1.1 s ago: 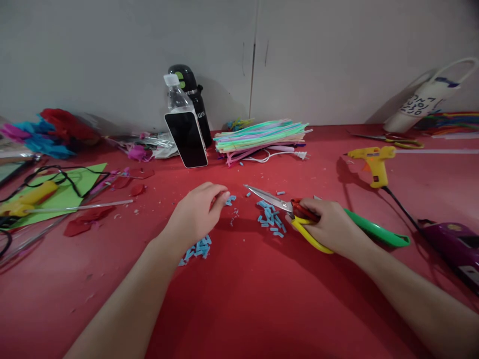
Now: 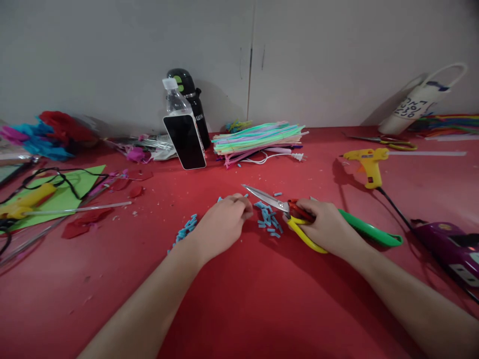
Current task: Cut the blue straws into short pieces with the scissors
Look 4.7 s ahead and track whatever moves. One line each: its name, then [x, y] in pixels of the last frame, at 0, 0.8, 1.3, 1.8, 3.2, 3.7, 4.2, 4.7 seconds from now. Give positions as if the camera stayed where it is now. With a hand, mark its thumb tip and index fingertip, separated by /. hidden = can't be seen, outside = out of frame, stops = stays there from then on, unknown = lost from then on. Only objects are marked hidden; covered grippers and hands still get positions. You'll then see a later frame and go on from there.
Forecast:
left hand: [246, 212]/[249, 217] [233, 199]/[233, 204] [229, 195]/[230, 201] stops

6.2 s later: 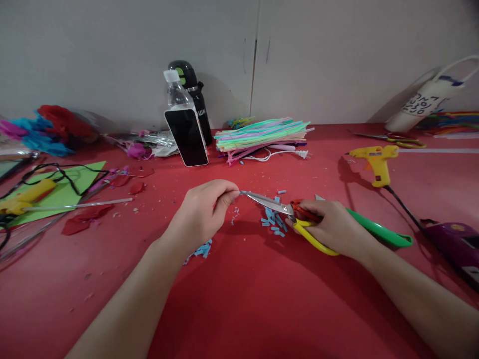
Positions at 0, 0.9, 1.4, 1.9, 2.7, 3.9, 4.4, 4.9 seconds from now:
scissors with red and yellow handles: [291, 210] [291, 201] [285, 193] [293, 202] [336, 217] [332, 240] [316, 242] [307, 237]
short blue straw piece: [242, 193] [227, 199] hidden hidden hidden hidden hidden hidden
short blue straw piece: hidden hidden hidden hidden hidden [239, 248] [250, 247] [252, 231]
left hand: [234, 194]/[236, 198] [226, 189]/[226, 194] [253, 226]/[258, 225] [258, 225]/[259, 220] [234, 206]/[237, 197] [235, 259]/[236, 249] [246, 248]/[243, 256] [246, 234]/[246, 242]
right hand: [294, 223]/[311, 224] [292, 212]/[307, 217] [287, 203]/[292, 200] [292, 214]/[300, 213] [341, 237]/[368, 244] [342, 259]/[361, 259] [317, 267]/[341, 257] [314, 254]/[336, 251]

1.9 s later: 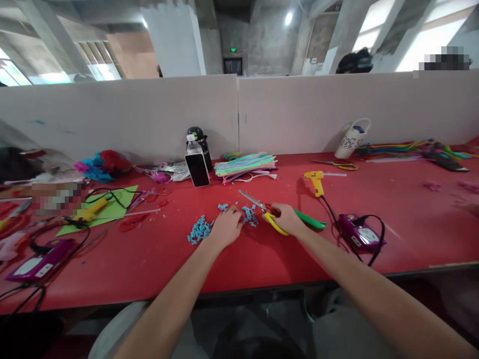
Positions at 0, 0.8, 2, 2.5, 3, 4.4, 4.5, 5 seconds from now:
scissors with red and yellow handles: [264, 207] [282, 212] [281, 226] [274, 228] stops
short blue straw piece: hidden hidden [227, 225] [235, 229] [236, 222] stops
left hand: [242, 221]/[243, 219] [227, 210]/[229, 205] [225, 229]/[226, 226] [232, 229]/[231, 235] [233, 224]/[233, 229] stops
right hand: [263, 214]/[269, 214] [284, 222]/[297, 225] [285, 235]/[295, 234] [274, 242]/[287, 235] [275, 237]/[286, 233] [272, 237]/[285, 235] [272, 237]/[285, 235] [273, 237]/[288, 233]

